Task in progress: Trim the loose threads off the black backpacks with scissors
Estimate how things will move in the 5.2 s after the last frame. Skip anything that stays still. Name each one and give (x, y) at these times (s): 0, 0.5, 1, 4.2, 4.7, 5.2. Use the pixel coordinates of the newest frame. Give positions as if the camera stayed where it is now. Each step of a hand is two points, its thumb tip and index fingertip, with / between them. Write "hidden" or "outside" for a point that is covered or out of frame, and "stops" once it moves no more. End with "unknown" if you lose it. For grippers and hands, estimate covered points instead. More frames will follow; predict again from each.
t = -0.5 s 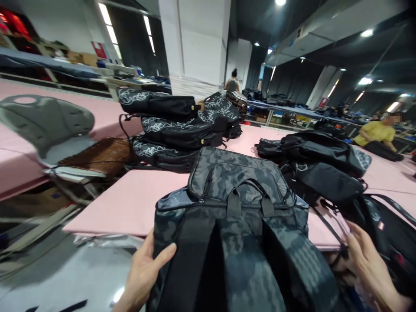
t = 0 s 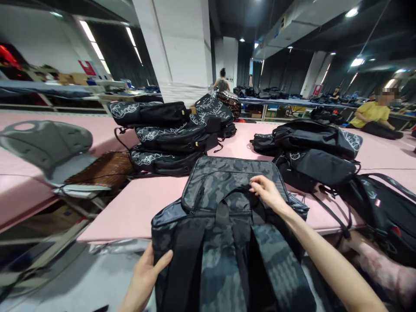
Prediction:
gray camouflage backpack: (231, 238) (229, 233) (228, 235) (68, 210) (137, 219) hidden
small thread scissors: hidden (231, 240) (229, 241) hidden hidden outside
left hand: (172, 248)/(169, 233) (207, 206)/(208, 204) (220, 207)/(219, 211) unknown
right hand: (252, 185)/(250, 183) (226, 260)/(221, 249) (226, 258)/(220, 248) unknown

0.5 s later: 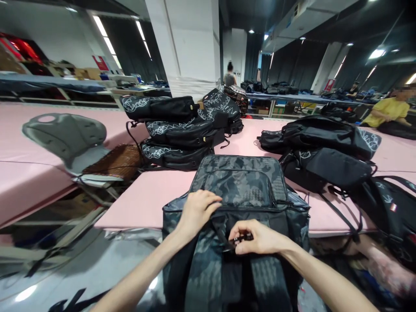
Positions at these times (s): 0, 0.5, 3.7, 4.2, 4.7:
gray camouflage backpack: (235, 230) (235, 232) (87, 199) (149, 210) hidden
small thread scissors: (240, 238) (239, 239) hidden hidden outside
left hand: (216, 202)/(217, 201) (229, 204)/(227, 208) unknown

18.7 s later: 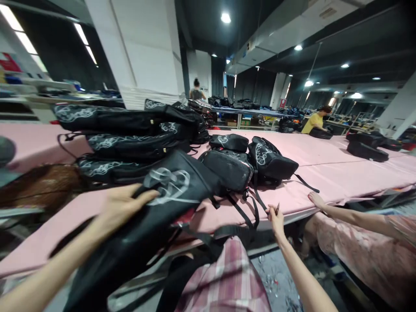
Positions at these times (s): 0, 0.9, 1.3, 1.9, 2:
small thread scissors: (276, 210) (223, 182) (220, 174) (243, 199) (244, 208)
black backpack with white scribbles: (140, 230) (201, 256) (200, 237) (200, 219) (200, 223)
left hand: (164, 194)/(161, 196) (199, 236)/(191, 239) unknown
right hand: (272, 208)/(268, 208) (216, 181)/(212, 183) (219, 171)/(216, 176) (240, 197)/(238, 198) (239, 207)/(236, 206)

